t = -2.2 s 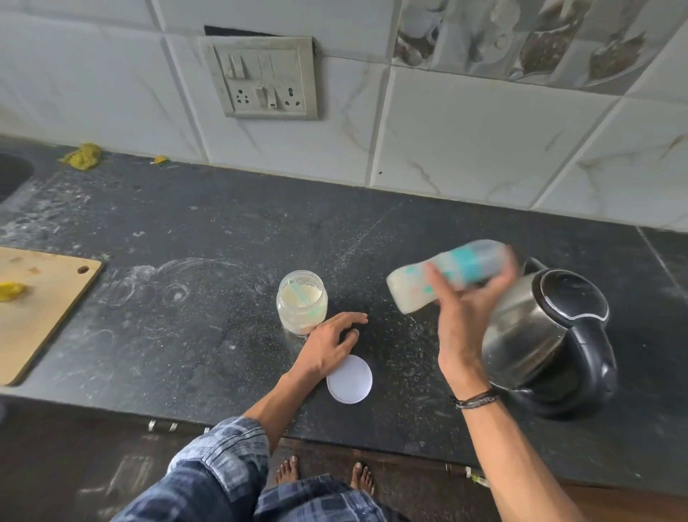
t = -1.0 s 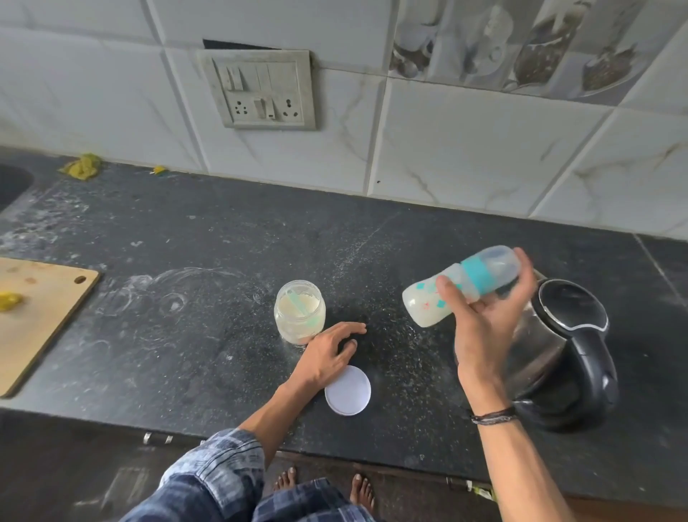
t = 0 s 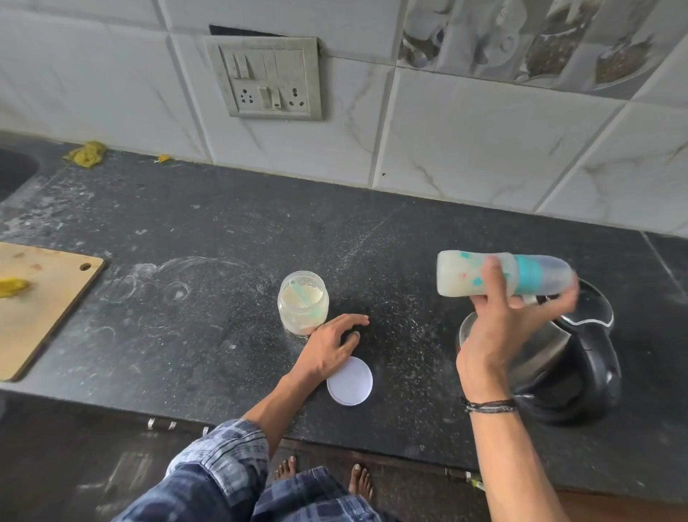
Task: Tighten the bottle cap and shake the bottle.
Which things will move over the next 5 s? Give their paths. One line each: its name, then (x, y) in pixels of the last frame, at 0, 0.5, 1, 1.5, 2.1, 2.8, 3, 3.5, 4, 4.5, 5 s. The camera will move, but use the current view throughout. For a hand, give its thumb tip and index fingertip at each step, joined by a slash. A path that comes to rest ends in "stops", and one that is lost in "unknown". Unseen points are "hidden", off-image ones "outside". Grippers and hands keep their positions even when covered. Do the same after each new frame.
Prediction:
baby bottle with teal collar: (503, 274) (490, 266) (467, 270) (482, 268) (459, 270) (491, 265) (458, 263) (494, 252) (505, 250) (451, 261) (506, 243)
right hand: (473, 258)/(541, 259) (467, 259)/(547, 243) (455, 263)/(528, 239) (459, 259)/(536, 243) (441, 265)/(516, 234) (464, 261)/(553, 241) (440, 261)/(519, 223) (459, 250)/(550, 227) (468, 251)/(562, 227) (424, 259)/(496, 208) (472, 237)/(563, 225)

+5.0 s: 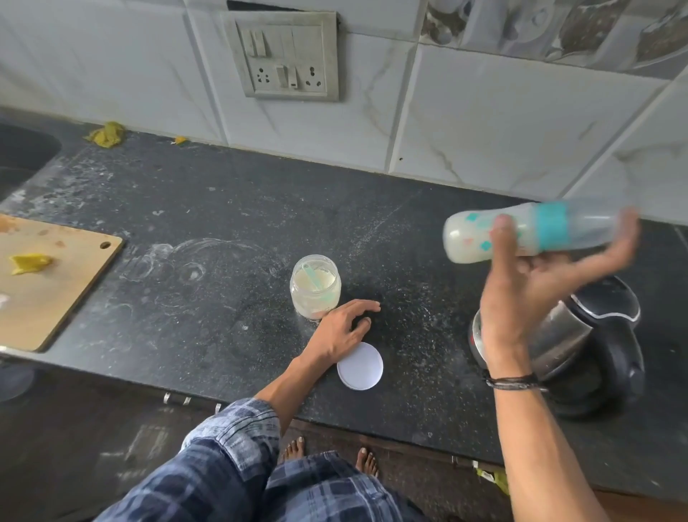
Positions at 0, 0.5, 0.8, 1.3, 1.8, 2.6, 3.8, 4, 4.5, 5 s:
baby bottle with teal collar: (529, 229) (443, 265) (417, 298) (413, 305) (504, 243) (547, 232) (568, 234) (485, 245) (515, 228) (593, 219)
right hand: (492, 222)/(592, 212) (418, 267)/(479, 226) (397, 303)/(426, 256) (391, 312)/(430, 262) (492, 224)/(571, 209) (537, 200)/(610, 191) (567, 208)/(628, 214) (487, 211)/(563, 190) (527, 192)/(607, 181) (601, 179)/(671, 181)

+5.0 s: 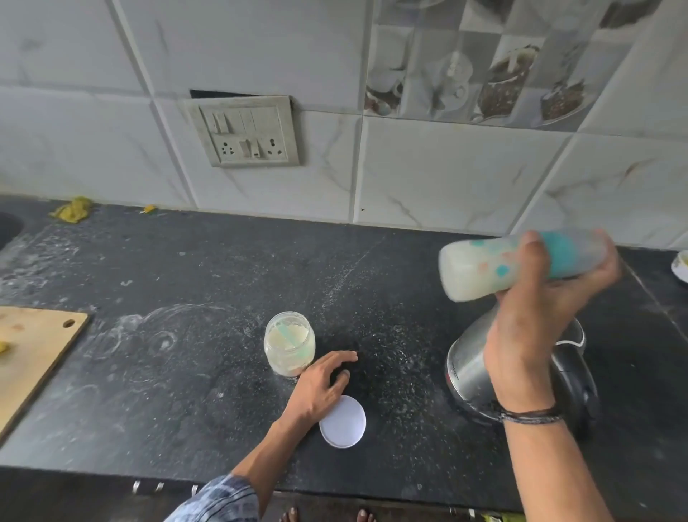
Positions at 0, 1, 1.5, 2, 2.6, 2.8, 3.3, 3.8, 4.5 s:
baby bottle with teal collar: (520, 264) (465, 267) (532, 267) (482, 272) (464, 275) (481, 264) (545, 265) (452, 279) (481, 279)
right hand: (517, 232)/(574, 227) (469, 236)/(539, 210) (523, 241)/(595, 241) (473, 247)/(543, 222) (457, 249)/(523, 227) (481, 232)/(546, 221) (533, 243)/(608, 244) (449, 254)/(513, 230) (476, 254)/(543, 242)

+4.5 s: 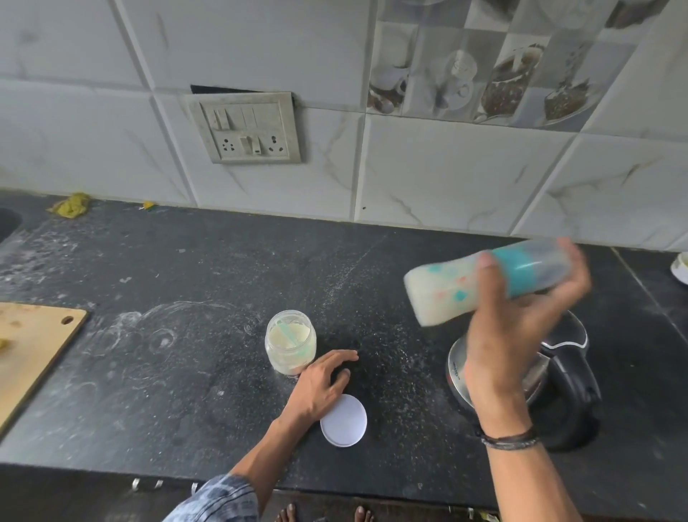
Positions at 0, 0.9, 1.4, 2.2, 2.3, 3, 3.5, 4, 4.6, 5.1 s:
baby bottle with teal collar: (487, 280) (468, 289) (480, 280) (498, 280) (536, 270) (493, 273) (509, 272) (470, 276) (528, 264) (504, 274)
right hand: (483, 255)/(550, 244) (461, 260)/(526, 243) (472, 255)/(545, 233) (490, 256)/(566, 242) (525, 247)/(600, 249) (488, 249)/(566, 232) (504, 247)/(583, 240) (468, 249)/(540, 226) (516, 240)/(600, 237) (500, 250)/(573, 241)

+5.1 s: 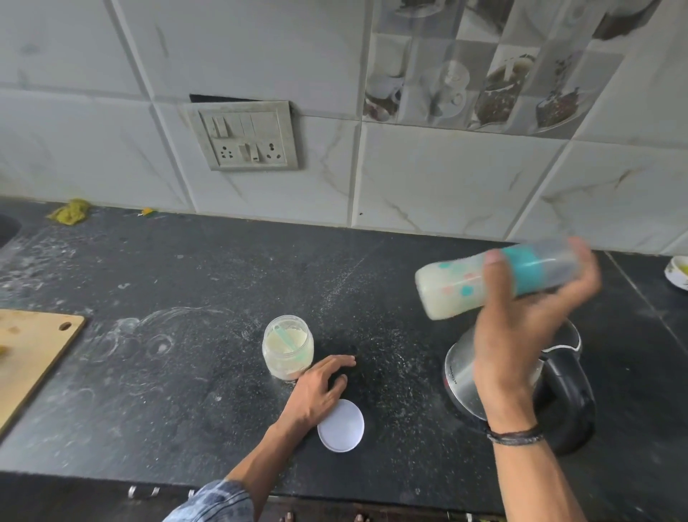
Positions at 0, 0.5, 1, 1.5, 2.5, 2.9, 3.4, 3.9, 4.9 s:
baby bottle with teal collar: (497, 278) (461, 280) (530, 269) (465, 273) (480, 276) (539, 266) (455, 279) (502, 266) (481, 274)
right hand: (492, 254)/(563, 245) (462, 252)/(526, 231) (524, 244)/(588, 246) (460, 249)/(523, 226) (474, 250)/(542, 233) (534, 238)/(601, 240) (451, 250)/(508, 226) (495, 239)/(560, 230) (480, 243)/(544, 226)

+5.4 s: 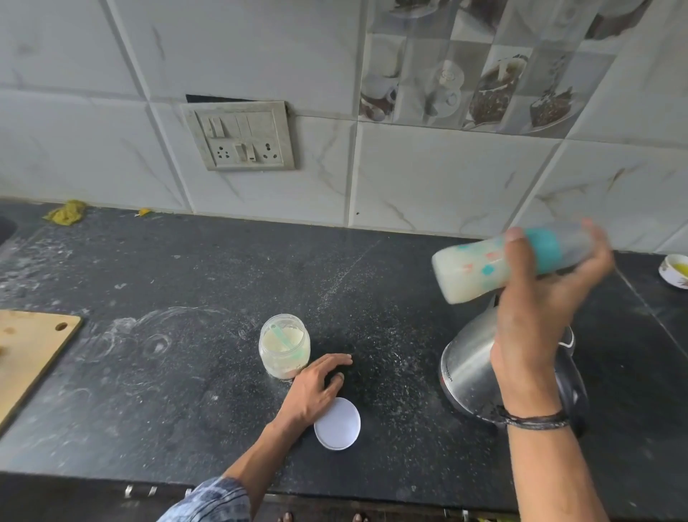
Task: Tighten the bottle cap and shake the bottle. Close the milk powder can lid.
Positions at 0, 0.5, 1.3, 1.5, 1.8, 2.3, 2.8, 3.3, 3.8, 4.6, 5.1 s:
baby bottle with teal collar: (512, 262) (450, 280) (503, 274) (436, 289) (440, 289) (437, 299) (402, 322) (380, 346) stops
left hand: (336, 374)/(350, 361) (336, 375)/(350, 361) (338, 375)/(351, 361) (336, 375)/(350, 361) (336, 375)/(350, 360) (336, 375)/(349, 360) (336, 374)/(349, 361) (337, 374)/(350, 360) (337, 375)/(349, 361) (338, 383)/(350, 366) (324, 394)/(331, 380)
right hand: (512, 232)/(577, 225) (452, 251)/(511, 228) (489, 253)/(552, 251) (429, 264)/(487, 242) (433, 267)/(493, 245) (426, 282)/(484, 262) (382, 321)/(417, 281) (362, 358)/(384, 309) (359, 369)/(393, 317) (343, 438)/(366, 383) (337, 452)/(354, 389)

